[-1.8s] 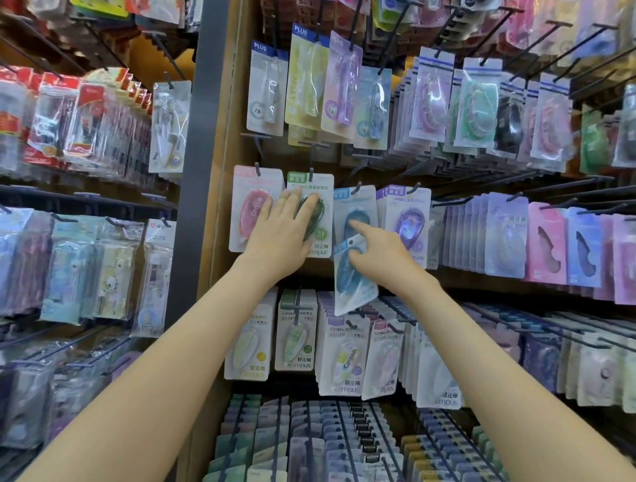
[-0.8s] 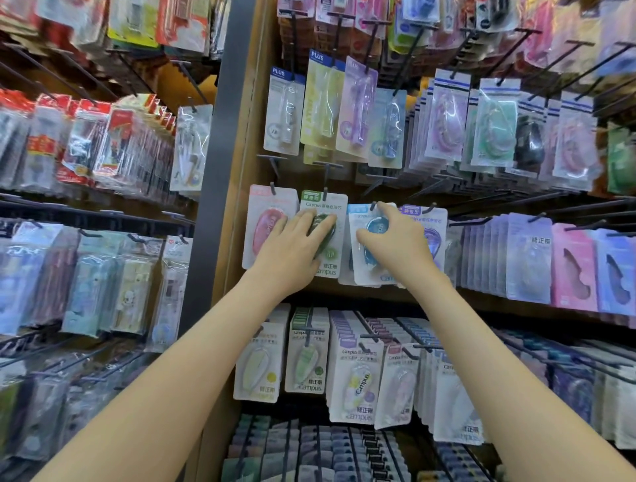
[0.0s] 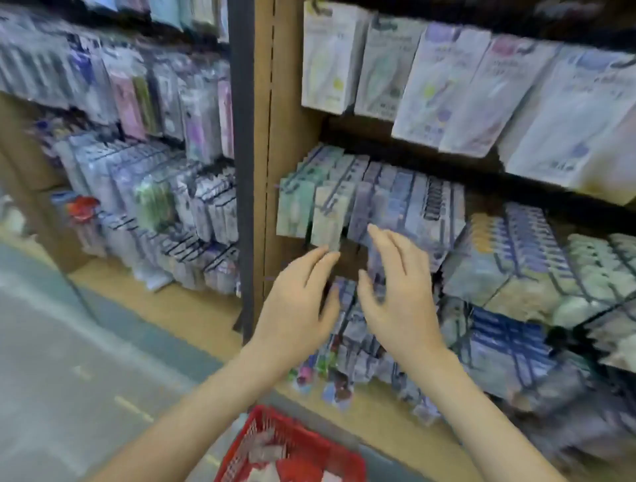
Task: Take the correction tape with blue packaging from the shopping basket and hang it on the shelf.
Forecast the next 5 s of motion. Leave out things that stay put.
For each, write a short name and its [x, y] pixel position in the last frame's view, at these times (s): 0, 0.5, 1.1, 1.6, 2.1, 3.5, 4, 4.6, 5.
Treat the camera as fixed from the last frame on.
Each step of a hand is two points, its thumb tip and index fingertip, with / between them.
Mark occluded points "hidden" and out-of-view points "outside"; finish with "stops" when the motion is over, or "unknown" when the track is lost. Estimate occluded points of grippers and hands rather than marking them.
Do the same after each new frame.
dark blue correction tape on beige card: hidden outside outside outside [300, 475] outside outside outside outside
dark blue correction tape on beige card: hidden outside outside outside [271, 465] outside outside outside outside
left hand: [336, 284]/[334, 251] outside outside/[262, 477] outside/[262, 475] outside/[269, 446] outside outside outside outside
right hand: [362, 269]/[369, 226] outside outside outside/[289, 474] outside/[306, 449] outside outside outside outside

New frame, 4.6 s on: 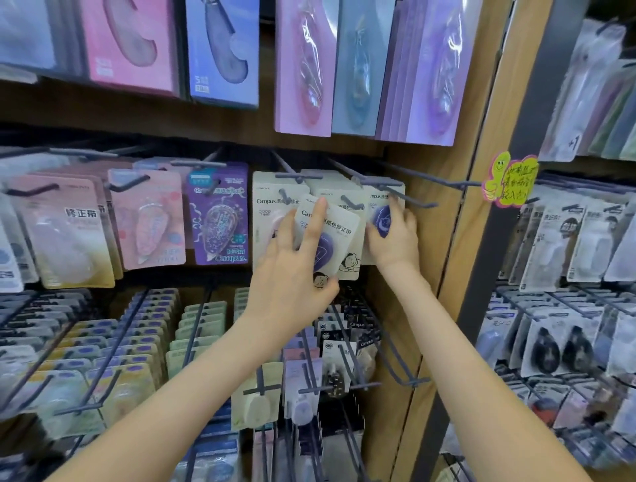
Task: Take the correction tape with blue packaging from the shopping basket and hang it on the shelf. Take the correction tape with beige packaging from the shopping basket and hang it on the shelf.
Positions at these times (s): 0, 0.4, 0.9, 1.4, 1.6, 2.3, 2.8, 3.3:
dark blue correction tape on beige card: [326, 241] [324, 257] [415, 255] [423, 249] [426, 249] [391, 223] [383, 236] hidden
left hand: [335, 275]/[320, 195] [345, 287]/[322, 208] [399, 284]/[397, 210] [354, 257]/[361, 216] [339, 260]/[351, 214] [334, 264]/[351, 219] [258, 372]/[254, 324] outside
right hand: [368, 221]/[389, 193] [348, 253]/[373, 209] [387, 255]/[421, 204] [401, 238]/[440, 193] [406, 234]/[442, 191] [362, 234]/[397, 194] [293, 342]/[310, 292] outside

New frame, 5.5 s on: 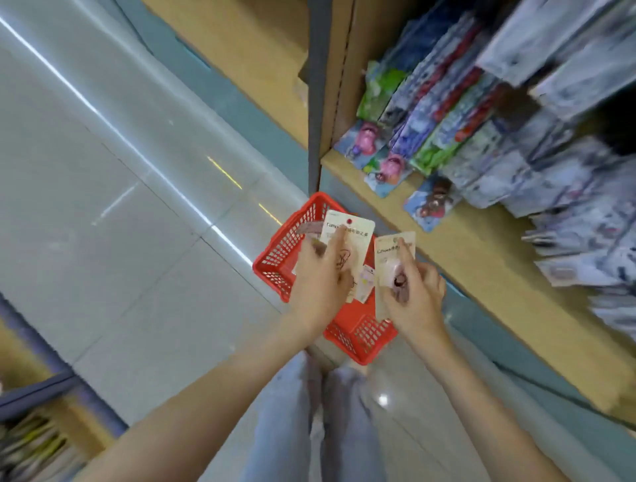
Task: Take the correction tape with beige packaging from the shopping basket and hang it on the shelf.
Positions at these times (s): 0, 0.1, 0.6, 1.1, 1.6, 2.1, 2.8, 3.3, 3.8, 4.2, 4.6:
pink correction tape on beige card: [345, 253] [377, 245] hidden hidden hidden hidden hidden hidden hidden hidden hidden
pink correction tape on beige card: [395, 274] [448, 284] hidden hidden hidden hidden hidden hidden hidden hidden hidden
left hand: [343, 272]/[341, 225] [377, 268]/[374, 198] unknown
right hand: [382, 285]/[401, 241] [428, 295]/[463, 229] unknown

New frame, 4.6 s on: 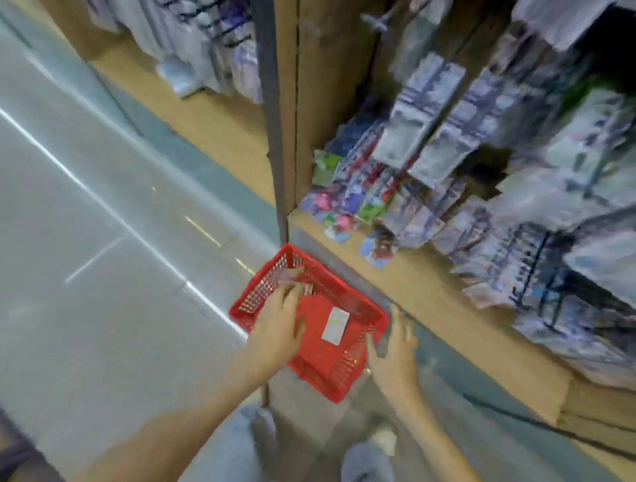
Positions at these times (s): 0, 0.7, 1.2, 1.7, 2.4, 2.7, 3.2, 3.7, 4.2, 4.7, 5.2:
dark blue correction tape on beige card: hidden [282, 308] [291, 324] [325, 238] hidden hidden hidden hidden hidden hidden hidden
pink correction tape on beige card: [336, 325] [326, 314] [311, 317] [382, 262] hidden hidden hidden hidden hidden hidden hidden
left hand: [298, 325]/[300, 290] [287, 312]/[279, 294] [293, 308]/[291, 306] [333, 237]/[330, 215] unknown
right hand: [370, 339]/[393, 309] [314, 324]/[326, 309] [306, 313]/[318, 295] [363, 241]/[392, 180] unknown

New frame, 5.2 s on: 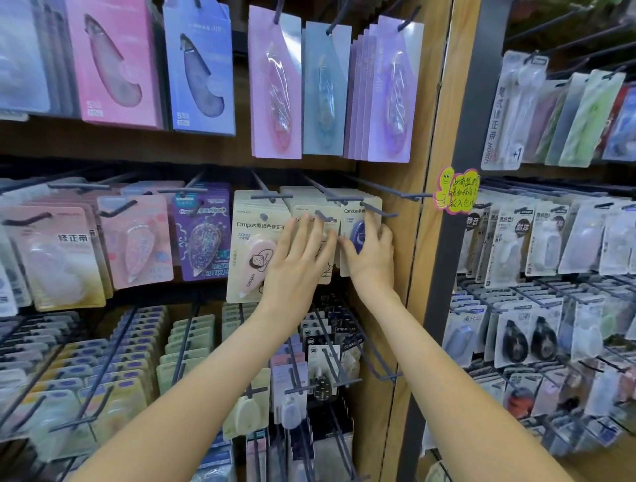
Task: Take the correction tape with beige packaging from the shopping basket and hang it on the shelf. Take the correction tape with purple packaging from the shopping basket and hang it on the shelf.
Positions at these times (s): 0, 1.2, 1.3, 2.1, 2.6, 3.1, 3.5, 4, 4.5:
left hand: [300, 265]/[320, 226] outside outside outside outside outside outside outside unknown
right hand: [342, 235]/[368, 207] outside outside outside outside outside outside outside unknown

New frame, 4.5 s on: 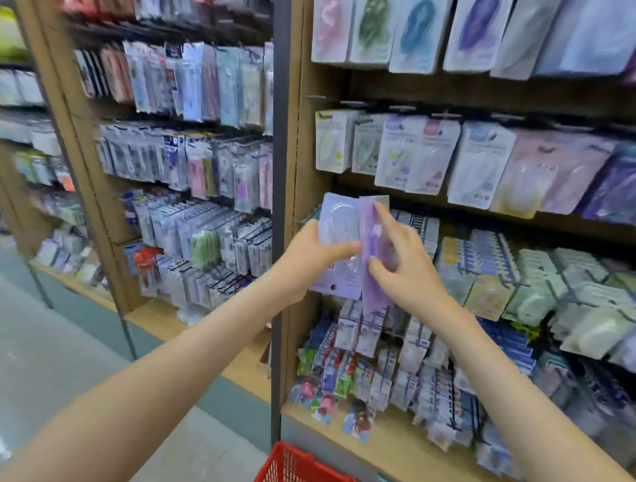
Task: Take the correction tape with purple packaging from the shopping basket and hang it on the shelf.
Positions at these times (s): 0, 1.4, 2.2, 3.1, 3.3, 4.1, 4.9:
slim purple correction tape pack: [375, 253] outside outside outside outside outside outside
wide lavender-blue correction tape pack: [339, 245] outside outside outside outside outside outside
left hand: [358, 249]/[350, 240] outside outside outside outside outside outside
right hand: [370, 255]/[375, 200] outside outside outside outside outside outside

